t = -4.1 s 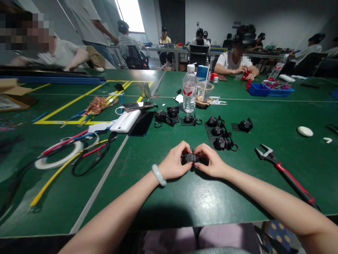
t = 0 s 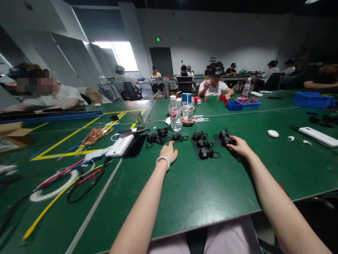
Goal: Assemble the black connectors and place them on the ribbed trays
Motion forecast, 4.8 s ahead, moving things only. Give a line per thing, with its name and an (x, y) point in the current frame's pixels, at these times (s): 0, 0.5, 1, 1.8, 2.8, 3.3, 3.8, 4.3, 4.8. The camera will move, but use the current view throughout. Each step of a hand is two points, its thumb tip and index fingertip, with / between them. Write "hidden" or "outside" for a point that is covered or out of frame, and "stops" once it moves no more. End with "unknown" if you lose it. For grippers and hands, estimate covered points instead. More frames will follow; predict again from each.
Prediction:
black connector: (177, 137) (177, 137) (177, 137) (177, 137) (177, 140) (176, 145) (172, 156) (168, 160) (168, 163)
left hand: (177, 149)/(173, 142) (177, 149)/(173, 142) (177, 150)/(174, 143) (177, 150)/(175, 145) (178, 150)/(176, 145) (173, 158)/(173, 152) (168, 169)/(167, 164) (165, 176)/(165, 172) (165, 179)/(162, 175)
right hand: (228, 145)/(228, 137) (228, 143)/(228, 134) (226, 142)/(223, 133) (202, 143)/(198, 133) (181, 142)/(181, 140) (182, 151)/(180, 146) (181, 168)/(176, 158) (178, 174)/(172, 165) (177, 173)/(172, 168)

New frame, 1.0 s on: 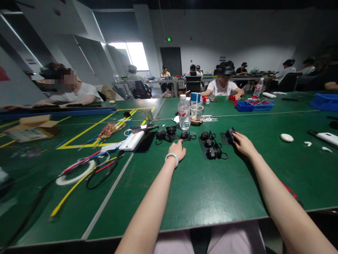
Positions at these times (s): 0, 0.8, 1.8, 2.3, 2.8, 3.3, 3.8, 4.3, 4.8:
black connector: (185, 135) (185, 135) (184, 138) (184, 142) (179, 153) (176, 157) (175, 159) (174, 160) (175, 163)
left hand: (185, 148)/(181, 141) (185, 148)/(182, 142) (185, 147)/(183, 143) (181, 154)/(180, 149) (176, 164)/(175, 160) (172, 172)/(172, 167) (173, 174)/(170, 170) (173, 172)/(169, 171) (175, 173)/(171, 174)
right hand: (234, 142)/(232, 133) (210, 142)/(207, 131) (189, 139)/(189, 138) (189, 149)/(188, 144) (188, 165)/(184, 155) (185, 170)/(180, 161) (184, 169)/(179, 165) (185, 166)/(181, 160) (182, 172)/(179, 155)

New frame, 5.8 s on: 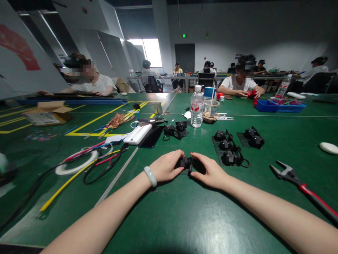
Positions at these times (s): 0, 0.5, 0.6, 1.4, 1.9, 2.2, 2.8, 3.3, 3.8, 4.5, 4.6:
black connector: (186, 163) (189, 164) (189, 164) (193, 168) (194, 169) (192, 170) stops
left hand: (183, 168)/(186, 159) (186, 170)/(189, 161) (187, 170)/(190, 161) (191, 176)/(193, 165) (192, 176)/(194, 166) (195, 181)/(195, 160) (195, 180)/(195, 156) (191, 180)/(194, 158) stops
right hand: (194, 176)/(191, 155) (194, 176)/(192, 155) (194, 176)/(192, 155) (199, 176)/(197, 159) (201, 176)/(195, 164) (199, 176)/(195, 166) (199, 177)/(196, 165) (202, 173)/(199, 160) (201, 177)/(196, 162) (199, 179)/(197, 165) (199, 179)/(196, 166)

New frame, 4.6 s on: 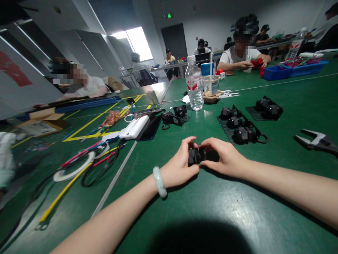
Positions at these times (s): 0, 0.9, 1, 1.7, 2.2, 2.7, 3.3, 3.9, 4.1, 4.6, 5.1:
left hand: (197, 167)/(199, 140) (197, 167)/(199, 145) (197, 167)/(199, 145) (199, 164)/(198, 145) (197, 163)/(198, 145) (197, 164)/(198, 145) stops
right hand: (205, 164)/(200, 150) (206, 165)/(200, 151) (206, 165)/(200, 151) (205, 166)/(199, 153) (204, 168)/(198, 154) (203, 167)/(197, 153) (202, 170)/(198, 155) (204, 171)/(199, 158) stops

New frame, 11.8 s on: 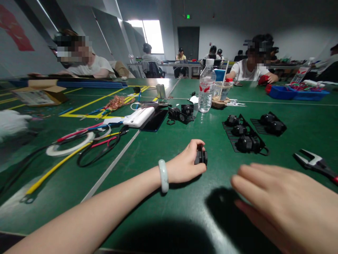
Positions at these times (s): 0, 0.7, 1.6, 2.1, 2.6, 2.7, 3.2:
right hand: (247, 215)/(240, 202) (208, 174)/(206, 155) (209, 167)/(206, 153) (208, 166)/(206, 153) stops

